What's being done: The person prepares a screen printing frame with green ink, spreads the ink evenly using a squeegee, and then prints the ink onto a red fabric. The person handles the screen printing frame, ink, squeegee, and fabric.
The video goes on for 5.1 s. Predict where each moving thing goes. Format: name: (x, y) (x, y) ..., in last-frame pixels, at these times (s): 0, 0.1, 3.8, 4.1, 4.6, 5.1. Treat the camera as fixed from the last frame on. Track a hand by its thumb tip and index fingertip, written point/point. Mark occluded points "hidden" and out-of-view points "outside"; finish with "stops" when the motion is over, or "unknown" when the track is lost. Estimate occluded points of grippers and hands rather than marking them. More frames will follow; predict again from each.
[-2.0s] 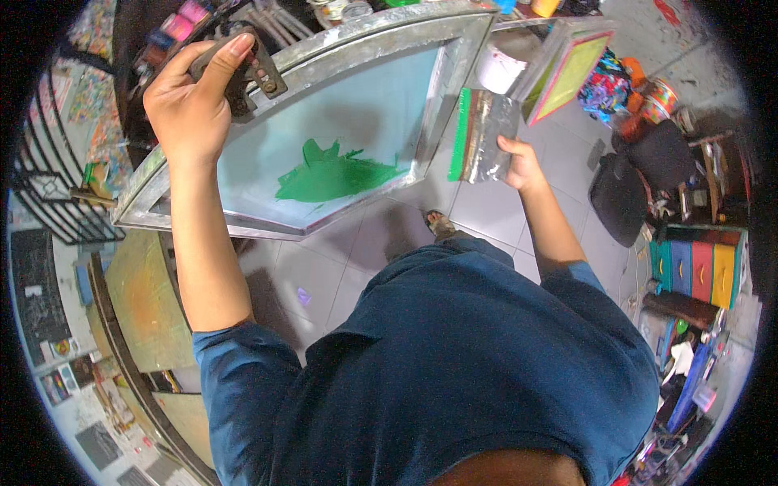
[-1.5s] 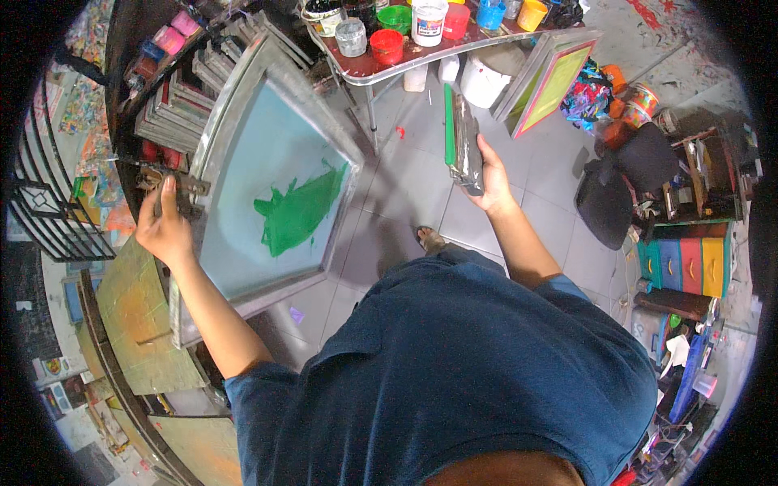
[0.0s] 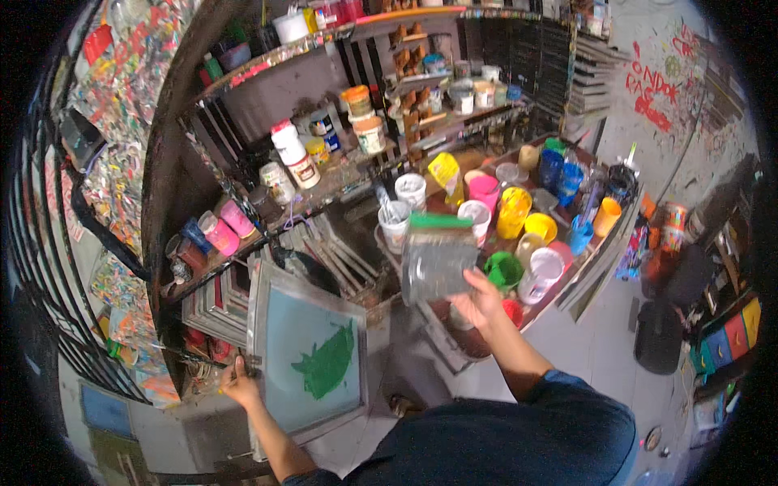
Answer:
screen printing frame with green ink patch: (310, 355) (300, 340) (225, 339) (215, 355) (198, 395) (167, 416)
squeegee with green-inked blade: (438, 258) (425, 213) hidden hidden hidden hidden
left hand: (239, 359)/(242, 367) (235, 346)/(237, 355) (193, 344)/(196, 352) (188, 350)/(191, 357) (171, 391)/(175, 396) (142, 403)/(142, 407)
right hand: (472, 269)/(459, 252) (439, 241)/(431, 222) (276, 102)/(276, 100) (210, 276)/(211, 277) (189, 376)/(186, 376) (151, 409)/(151, 413)

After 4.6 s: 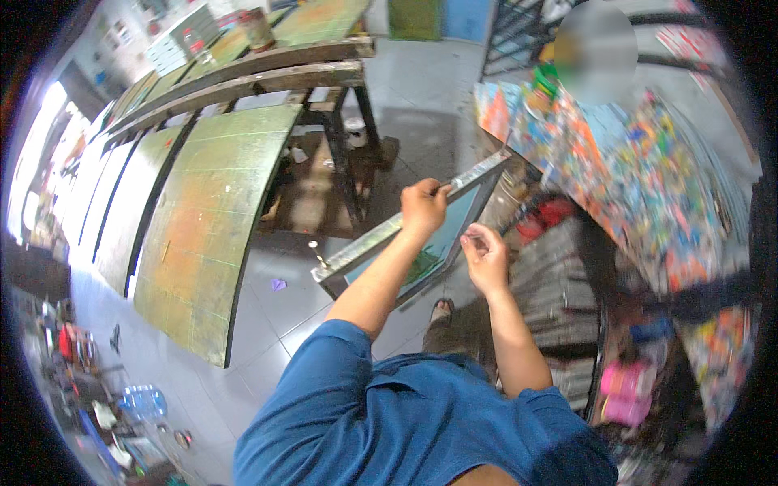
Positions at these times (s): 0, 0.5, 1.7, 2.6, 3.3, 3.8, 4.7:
screen printing frame with green ink patch: (428, 243) (419, 144) (438, 33) outside outside outside outside
left hand: (449, 187)/(441, 190) (447, 99)/(442, 95) (431, 9)/(429, 11) outside (351, 2)/(348, 8) (312, 3)/(317, 5) (238, 6)/(239, 10)
right hand: (464, 238)/(469, 228) (443, 107)/(437, 104) (436, 23)/(436, 21) outside outside outside outside

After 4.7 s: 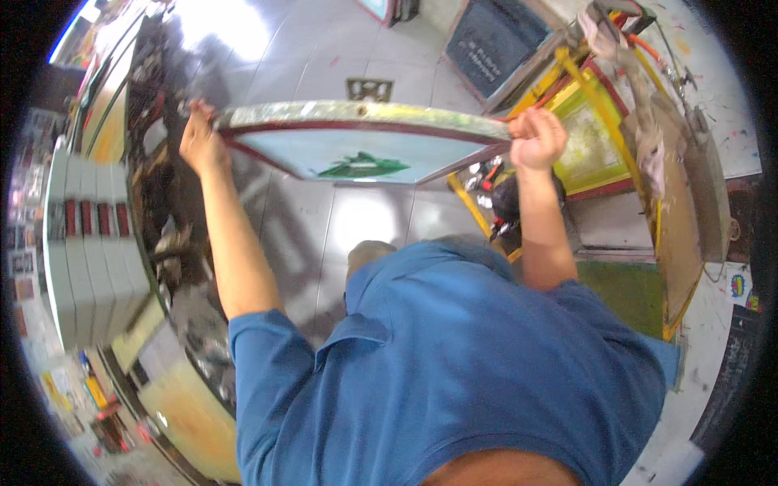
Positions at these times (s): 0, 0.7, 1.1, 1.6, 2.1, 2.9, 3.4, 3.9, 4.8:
screen printing frame with green ink patch: (361, 146) (419, 43) (460, 43) (475, 48) (477, 48) (456, 46) outside outside outside
left hand: (192, 98)/(210, 98) outside outside outside outside (469, 4)/(471, 7) outside unknown
right hand: (533, 102)/(534, 120) (527, 22)/(522, 32) (550, 37)/(546, 43) (555, 52)/(549, 55) (557, 51)/(551, 53) (509, 44)/(503, 45) outside (421, 8)/(421, 12) outside

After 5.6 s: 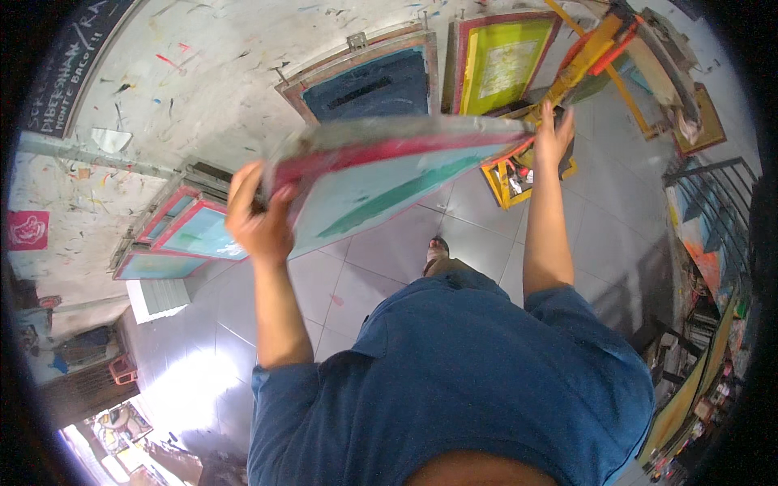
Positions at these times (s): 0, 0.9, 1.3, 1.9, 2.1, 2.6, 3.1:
screen printing frame with green ink patch: (383, 176) (379, 148) (377, 136) (373, 118) (371, 117) (371, 117) hidden
left hand: (288, 182)/(265, 167) (284, 161)/(290, 161) (289, 147)/(292, 149) (283, 126)/(285, 135) (301, 145)/(291, 155) (394, 201)/(399, 197) (527, 234)/(519, 230)
right hand: (541, 104)/(551, 103) (461, 68)/(451, 73) (448, 53)/(447, 62) (442, 50)/(447, 56) (468, 87)/(460, 93) (530, 308)/(526, 315) (548, 366)/(541, 366)

